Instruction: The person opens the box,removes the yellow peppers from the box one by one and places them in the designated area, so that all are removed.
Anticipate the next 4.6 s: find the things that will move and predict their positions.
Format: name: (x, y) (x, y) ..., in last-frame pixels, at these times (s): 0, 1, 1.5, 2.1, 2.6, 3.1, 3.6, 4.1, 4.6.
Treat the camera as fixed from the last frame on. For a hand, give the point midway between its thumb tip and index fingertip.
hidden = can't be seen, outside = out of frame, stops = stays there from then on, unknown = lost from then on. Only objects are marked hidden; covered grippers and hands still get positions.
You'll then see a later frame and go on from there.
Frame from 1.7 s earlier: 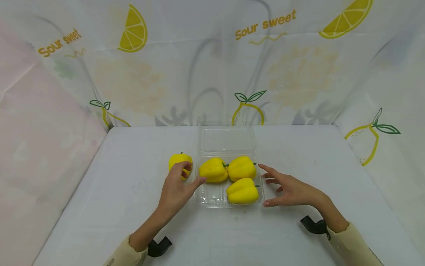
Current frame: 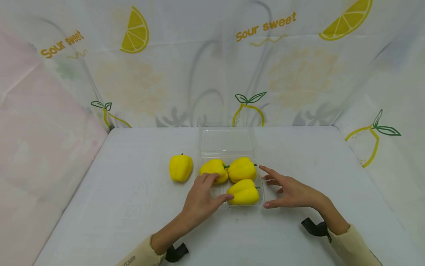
left hand: (224, 188) (238, 195) (240, 195) (240, 194) (239, 193) (237, 192) (236, 191) stops

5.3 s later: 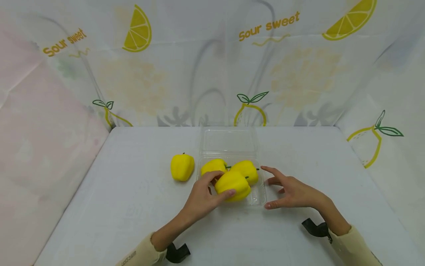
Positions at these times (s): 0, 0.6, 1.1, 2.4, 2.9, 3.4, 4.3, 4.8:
yellow bell pepper: (232, 186) (223, 181) (212, 175) (189, 166) (180, 163) (171, 160) (160, 157) (154, 159)
left hand: (227, 184) (216, 180) (206, 175) (181, 165) (172, 162) (163, 160) (150, 158) (145, 159)

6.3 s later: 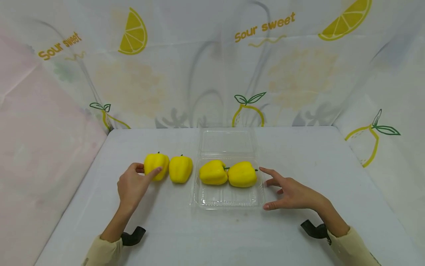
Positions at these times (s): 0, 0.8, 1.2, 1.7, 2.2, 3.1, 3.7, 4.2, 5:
left hand: (148, 169) (149, 170) (148, 170) (149, 169) (148, 167) (160, 165) (169, 165) (176, 166) (187, 167)

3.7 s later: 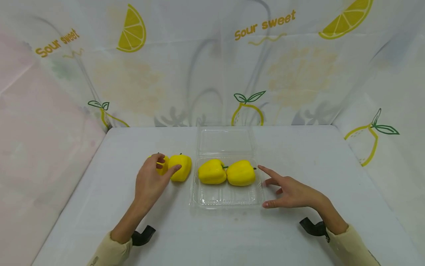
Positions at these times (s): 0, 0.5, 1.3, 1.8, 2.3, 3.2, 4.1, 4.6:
left hand: (168, 164) (175, 164) (186, 166) (193, 167) (200, 169) (206, 170) (210, 172) (210, 173)

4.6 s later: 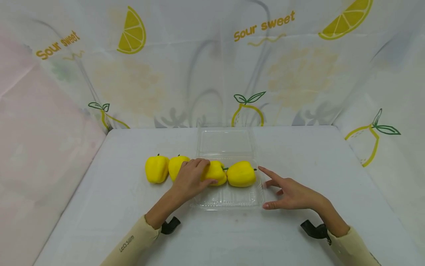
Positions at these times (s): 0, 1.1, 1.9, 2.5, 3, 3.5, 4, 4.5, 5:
yellow bell pepper: (212, 173) (212, 173) (212, 173) (210, 173) (207, 173) (203, 173) (197, 174) (191, 175) (188, 177)
left hand: (210, 174) (209, 176) (208, 175) (205, 173) (202, 173) (197, 173) (189, 173) (182, 174) (179, 175)

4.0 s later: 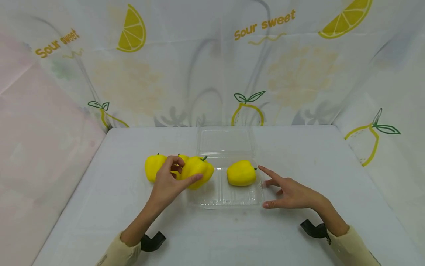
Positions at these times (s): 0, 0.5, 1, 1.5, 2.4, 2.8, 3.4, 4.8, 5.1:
yellow bell pepper: (197, 173) (191, 174) (187, 176) (182, 179) (177, 182) (174, 184) (172, 188) (173, 198) (174, 198)
left hand: (188, 172) (181, 173) (179, 174) (174, 176) (172, 179) (169, 180) (166, 184) (168, 195) (168, 194)

